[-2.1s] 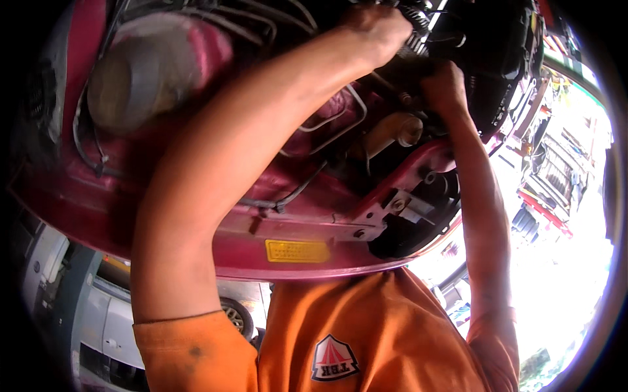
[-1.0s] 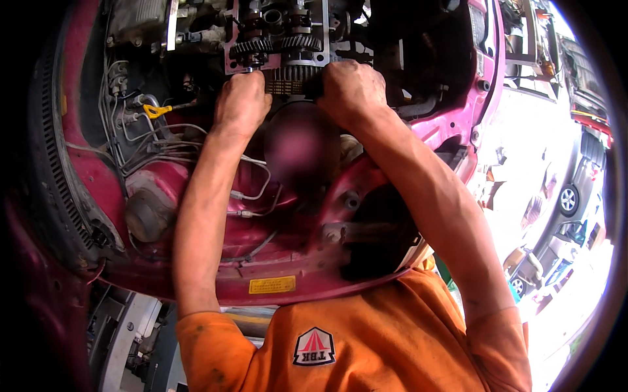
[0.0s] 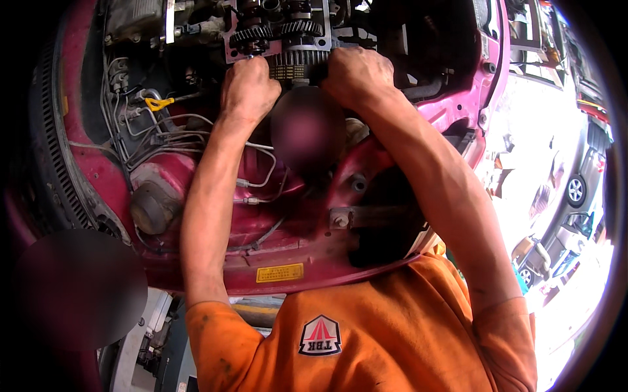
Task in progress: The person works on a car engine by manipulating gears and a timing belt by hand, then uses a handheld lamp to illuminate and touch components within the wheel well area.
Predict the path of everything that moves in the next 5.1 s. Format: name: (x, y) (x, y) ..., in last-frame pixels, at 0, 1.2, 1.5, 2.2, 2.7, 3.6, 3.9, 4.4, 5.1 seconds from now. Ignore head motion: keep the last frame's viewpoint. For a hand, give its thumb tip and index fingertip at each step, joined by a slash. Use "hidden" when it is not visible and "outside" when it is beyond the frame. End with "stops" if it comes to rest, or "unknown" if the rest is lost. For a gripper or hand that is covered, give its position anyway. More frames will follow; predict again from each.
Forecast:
left hand: (266, 78)/(260, 76) (266, 83)/(260, 63) (265, 105)/(261, 66) (267, 86)/(262, 65) (269, 87)/(262, 65) (225, 113)/(216, 108) (160, 239)/(144, 241) (219, 310)/(219, 318) (246, 314)/(243, 313)
right hand: (334, 82)/(339, 76) (352, 68)/(364, 62) (415, 86)/(418, 78) (424, 104)/(427, 94) (421, 95)/(431, 94) (471, 71)/(470, 61) (546, 65)/(543, 62) (546, 58)/(542, 59) unknown

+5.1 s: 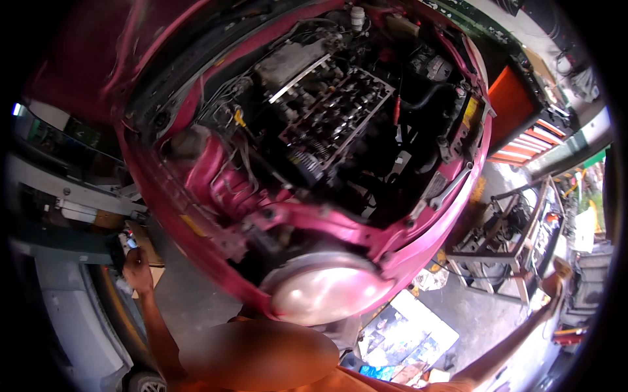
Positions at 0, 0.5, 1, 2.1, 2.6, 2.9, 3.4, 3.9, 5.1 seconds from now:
yellow handheld lamp: (560, 269) (174, 322) (129, 303) (192, 263) (249, 245) (269, 244) (288, 242) (290, 242) (244, 259)
left hand: (140, 255)/(138, 255) (162, 344)/(160, 296) (124, 322)/(111, 290) (191, 276)/(184, 255) (254, 251)/(239, 238) (271, 257)/(258, 242) (282, 261)/(274, 245) (282, 263)/(276, 246) (243, 261)/(236, 255)
right hand: (553, 289)/(558, 282) (173, 339)/(168, 309) (244, 252)/(271, 248) (299, 292)/(296, 275) (277, 283)/(282, 278) (259, 259)/(278, 250) (270, 254)/(283, 245) (271, 251)/(281, 244) (318, 265)/(318, 264)

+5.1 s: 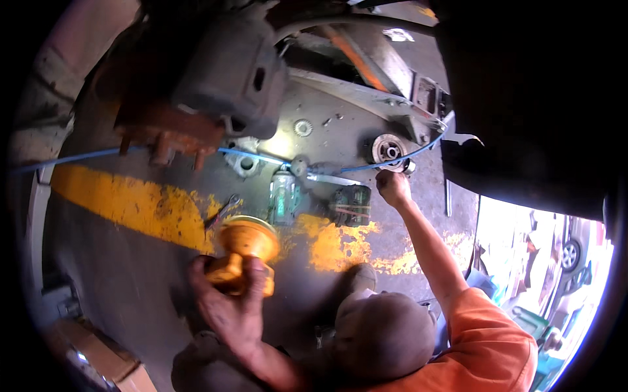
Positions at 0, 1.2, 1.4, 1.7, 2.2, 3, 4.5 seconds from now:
yellow handheld lamp: (242, 255) (497, 363) (498, 374) (486, 350) hidden hidden hidden
left hand: (252, 263)/(210, 258) outside/(513, 319) (498, 383)/(553, 326) outside/(503, 365) unknown
right hand: (379, 182)/(377, 179) (410, 267)/(406, 266) (406, 297)/(401, 297) (409, 305)/(405, 301) unknown

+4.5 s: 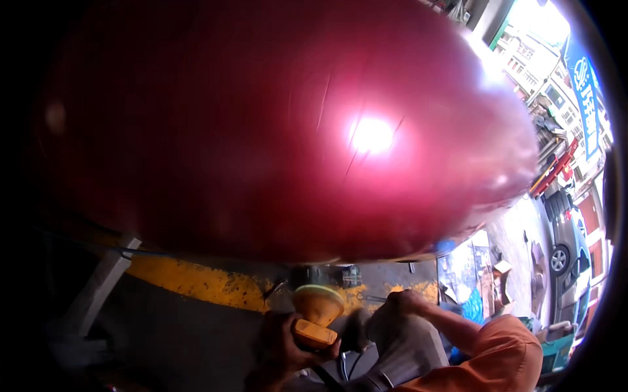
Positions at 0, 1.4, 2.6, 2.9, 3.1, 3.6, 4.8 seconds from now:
yellow handheld lamp: (317, 316) (333, 207) (341, 210) stops
left hand: (341, 340)/(303, 314) (331, 224)/(337, 199) (338, 219)/(348, 195) (337, 217)/(348, 194) (339, 217)/(350, 194) stops
right hand: (391, 304)/(387, 300) (353, 166)/(351, 167) (354, 162)/(346, 167) (352, 162)/(345, 165) (356, 161)/(346, 164) (353, 160)/(345, 165) (355, 158)/(352, 167)

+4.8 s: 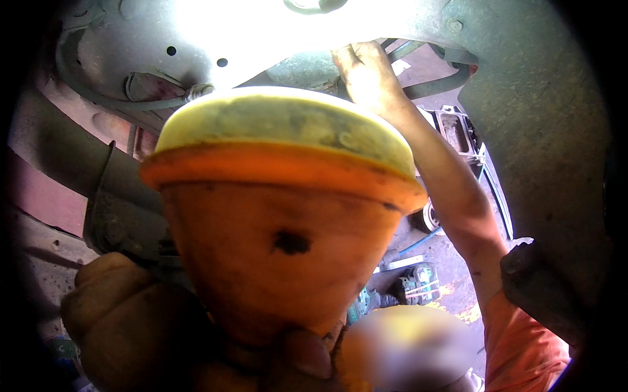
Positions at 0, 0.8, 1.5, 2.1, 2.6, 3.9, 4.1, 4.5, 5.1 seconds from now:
yellow handheld lamp: (283, 230) (280, 231) (280, 230) (275, 230) (282, 218) (210, 284) outside hidden hidden
silver combination wrench: hidden hidden hidden hidden hidden (460, 306) (469, 323) hidden hidden
left hand: (318, 227)/(287, 100) (312, 222)/(285, 105) (311, 228)/(290, 113) (309, 232)/(293, 127) (326, 226)/(322, 125) (303, 304)/(111, 306) unknown
right hand: (330, 37)/(338, 64) (325, 47)/(333, 72) (303, 59)/(319, 54) (300, 61)/(321, 44) (330, 48)/(340, 46) (462, 306)/(463, 302) (458, 310)/(460, 300) unknown

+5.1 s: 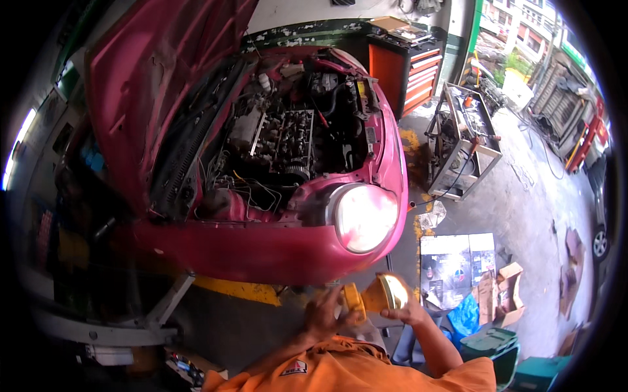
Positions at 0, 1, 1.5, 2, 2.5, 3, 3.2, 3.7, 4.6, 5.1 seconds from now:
yellow handheld lamp: (375, 297) (376, 126) (363, 136) (318, 153) (310, 152) (340, 129) (371, 121) (378, 125) stops
left hand: (355, 313)/(342, 286) (325, 235)/(320, 233) (293, 210)/(287, 205) (284, 184)/(279, 171) (283, 179)/(281, 177) (282, 188)/(281, 181) (281, 189)/(280, 180) (283, 184)/(282, 179) (278, 188)/(277, 188) (278, 188)/(274, 189)
right hand: (379, 314)/(380, 276) (373, 120)/(370, 119) (361, 130)/(356, 135) (319, 147)/(315, 166) (312, 149)/(312, 173) (346, 122)/(346, 128) (375, 128)/(375, 111) (381, 138)/(383, 112) (306, 188)/(318, 185) (305, 186)/(315, 185)

